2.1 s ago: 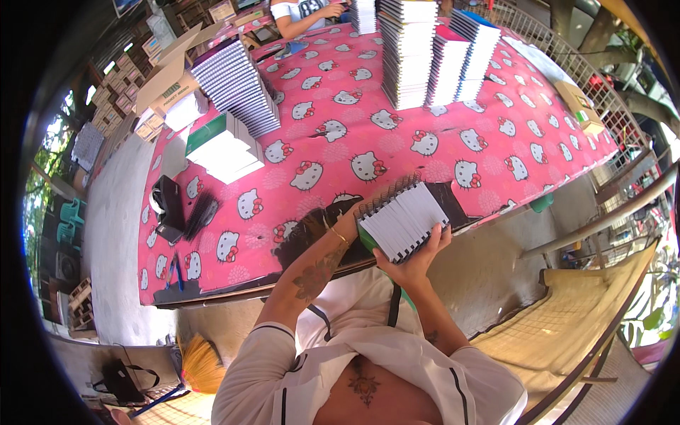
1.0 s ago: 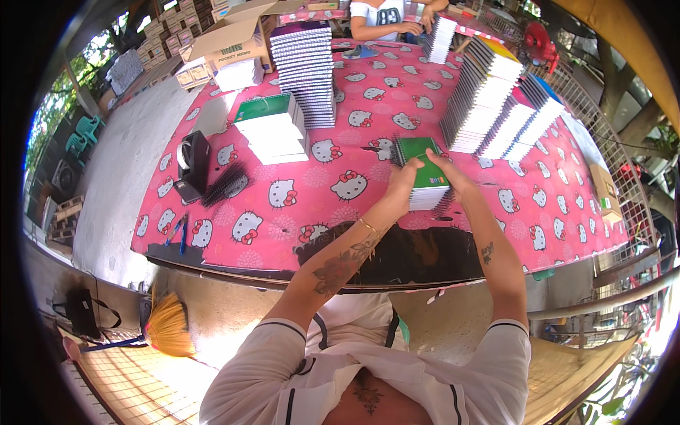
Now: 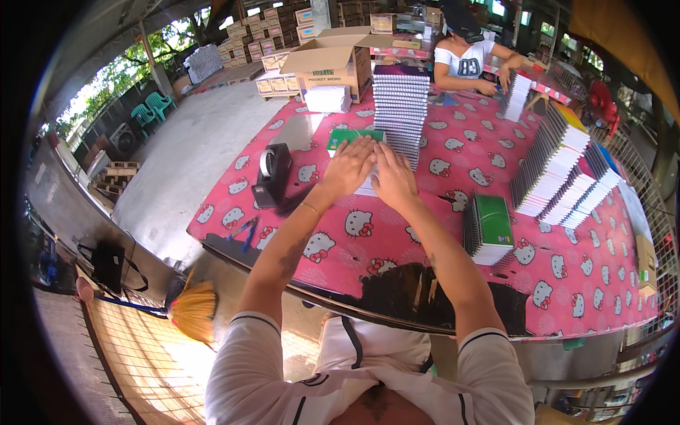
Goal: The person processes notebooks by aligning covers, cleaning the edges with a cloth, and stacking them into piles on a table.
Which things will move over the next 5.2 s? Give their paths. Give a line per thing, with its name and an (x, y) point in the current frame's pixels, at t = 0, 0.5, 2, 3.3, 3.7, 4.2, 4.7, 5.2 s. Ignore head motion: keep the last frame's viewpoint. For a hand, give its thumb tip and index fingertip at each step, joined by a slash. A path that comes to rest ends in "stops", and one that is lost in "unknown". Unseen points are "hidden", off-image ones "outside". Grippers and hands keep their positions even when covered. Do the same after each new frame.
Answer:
thin bundle of green unbound notebooks: (353, 140) (353, 140) (353, 140) (361, 140) (353, 143) (332, 142) (376, 228) (393, 241)
left hand: (371, 161)/(371, 143) (362, 137)/(361, 133) (376, 156)/(376, 142) (364, 152)/(364, 137) (341, 137)/(326, 135) (329, 135)/(308, 118) (408, 258)/(412, 225) (377, 246)/(375, 220)
right hand: (372, 175)/(377, 145) (372, 167)/(372, 146) (367, 171)/(369, 151) (386, 136)/(388, 130) (366, 180)/(371, 155) (374, 179)/(399, 145) (400, 237)/(400, 227) (405, 255)/(413, 239)

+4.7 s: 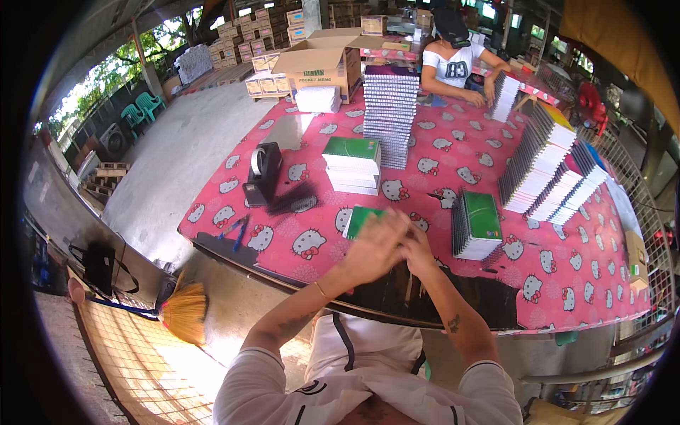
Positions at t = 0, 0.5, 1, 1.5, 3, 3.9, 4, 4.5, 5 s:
thin bundle of green unbound notebooks: (369, 224) (385, 237) (372, 259) (373, 273) (390, 263) (390, 227) stops
left hand: (401, 253)/(405, 220) (370, 242)/(368, 217) (399, 277)/(408, 253) (373, 250)/(370, 232) (382, 270)/(371, 247) (438, 255)/(441, 219) (404, 225)/(401, 195) (359, 163)/(359, 145) (344, 140)/(335, 138)
right hand: (392, 233)/(393, 223) (398, 251)/(405, 235) (396, 277)/(388, 263) (384, 293)/(375, 280) (433, 273)/(398, 238) (431, 216)/(412, 193) (414, 206)/(390, 186) (367, 176)/(366, 154) (366, 178)/(367, 156)

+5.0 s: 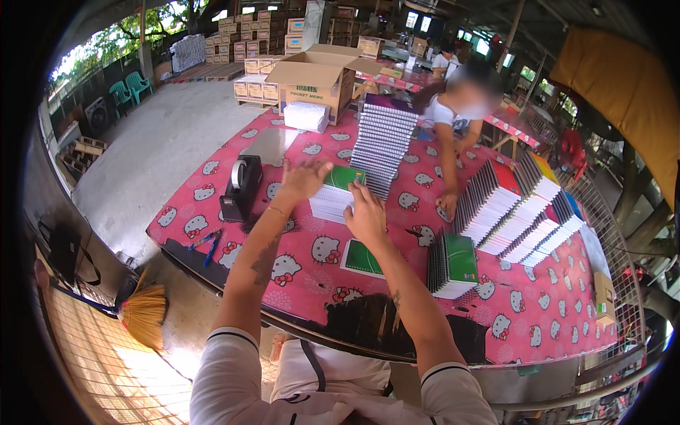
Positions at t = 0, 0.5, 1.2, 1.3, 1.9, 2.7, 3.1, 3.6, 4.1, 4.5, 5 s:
thick bundle of green unbound notebooks: (340, 185) (340, 185) (340, 185) (340, 185) (338, 181) (368, 194) (347, 242) (370, 268) (375, 244) (371, 237) (371, 237)
green pocket notebook: hidden hidden hidden hidden hidden hidden hidden hidden hidden (372, 228) (369, 290)
left hand: (331, 166)/(321, 162) (375, 188)/(368, 161) (343, 167)/(333, 150) (355, 182)/(350, 165) (323, 166)/(314, 161) (323, 175)/(322, 180) (321, 249)/(324, 220) (345, 274)/(344, 256) (363, 237)/(356, 234) (367, 245)/(373, 236) (354, 284)/(355, 268)
right hand: (348, 208)/(353, 186) (388, 178)/(366, 165) (363, 175)/(365, 170) (357, 183)/(359, 174) (367, 174)/(367, 176) (387, 191)/(381, 193) (369, 254)/(378, 218) (384, 275)/(384, 261) (390, 242)/(384, 239) (410, 242)/(404, 241) (374, 295)/(379, 283)

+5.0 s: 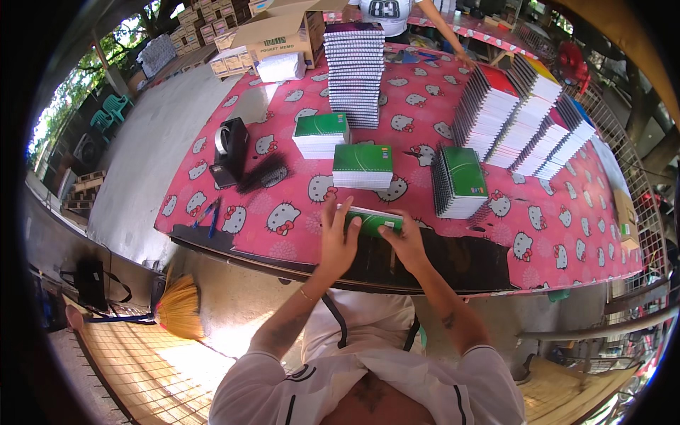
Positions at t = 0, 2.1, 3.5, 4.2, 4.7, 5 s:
green pocket notebook: (373, 222) (374, 232) (372, 249) (368, 251) (367, 252) (374, 245)
left hand: (355, 218)/(352, 200) (338, 217)/(335, 216) (365, 243)/(345, 204) (353, 245)/(351, 236) (355, 249)/(351, 225) (367, 257)/(350, 217)
right hand: (380, 227)/(383, 212) (381, 237)/(377, 227) (373, 245)/(370, 231) (373, 252)/(368, 240) (373, 253)/(368, 241) (371, 247)/(368, 234)

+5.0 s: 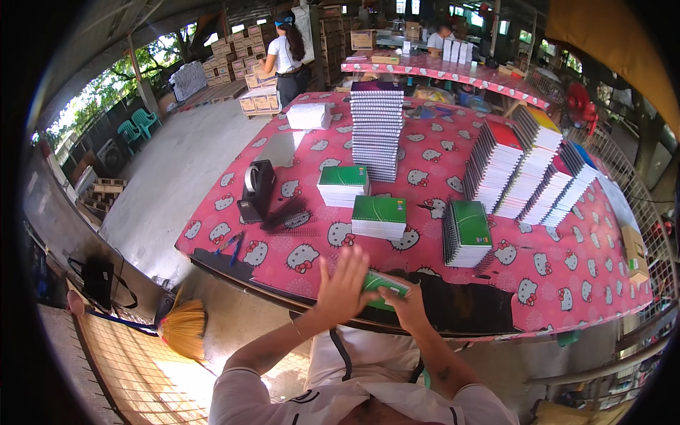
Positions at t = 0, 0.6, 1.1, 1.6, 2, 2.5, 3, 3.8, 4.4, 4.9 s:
green pocket notebook: (382, 289) (381, 295) (377, 294) (375, 293) (378, 297) (377, 299) (376, 279) (469, 219) stops
left hand: (375, 300)/(362, 262) (383, 303)/(378, 269) (389, 312)/(379, 273) (387, 305)/(384, 278) (382, 291)/(381, 285) (383, 291)/(381, 285) (375, 286)/(376, 273) (465, 208)/(465, 198) (479, 211)/(474, 193) (460, 272)/(444, 216)
right hand: (380, 291)/(377, 279) (382, 299)/(378, 287) (378, 298)/(375, 283) (377, 299)/(374, 286) (398, 296)/(395, 290) (401, 295)/(401, 293) (392, 286)/(398, 274) (481, 224)/(488, 212) (475, 234)/(484, 217) (469, 234)/(440, 200)

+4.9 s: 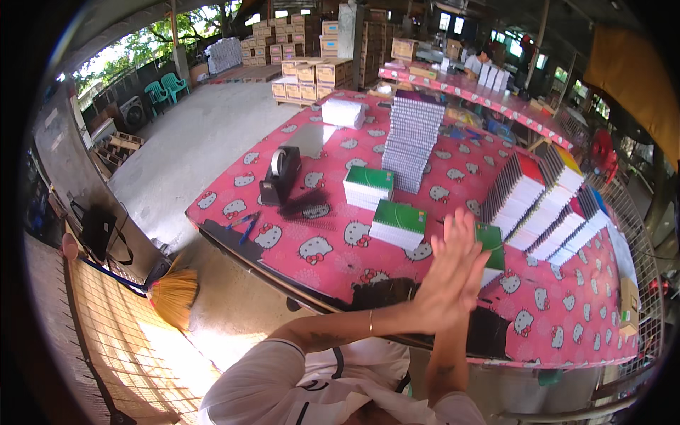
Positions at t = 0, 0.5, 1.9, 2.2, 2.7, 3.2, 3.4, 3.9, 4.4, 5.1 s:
green pocket notebook: hidden (400, 218) (400, 290) (397, 290) (399, 294) (390, 296) (392, 301) (394, 306) (394, 300) (394, 299)
left hand: (473, 288)/(468, 233) (386, 236)/(395, 225) (369, 272)/(373, 261) (374, 278)/(377, 267) (391, 284)/(392, 268) (376, 281)/(378, 274) (378, 290)/(382, 281) (380, 295)/(385, 286) (386, 313)/(381, 273) (390, 317)/(390, 281)
right hand: (487, 254)/(465, 218) (430, 281)/(429, 268) (406, 294)/(406, 285) (406, 296)/(405, 287) (412, 298)/(414, 287) (396, 302)/(396, 288) (399, 305)/(399, 291) (401, 308)/(399, 295) (400, 300)/(399, 287) (395, 302)/(393, 290)

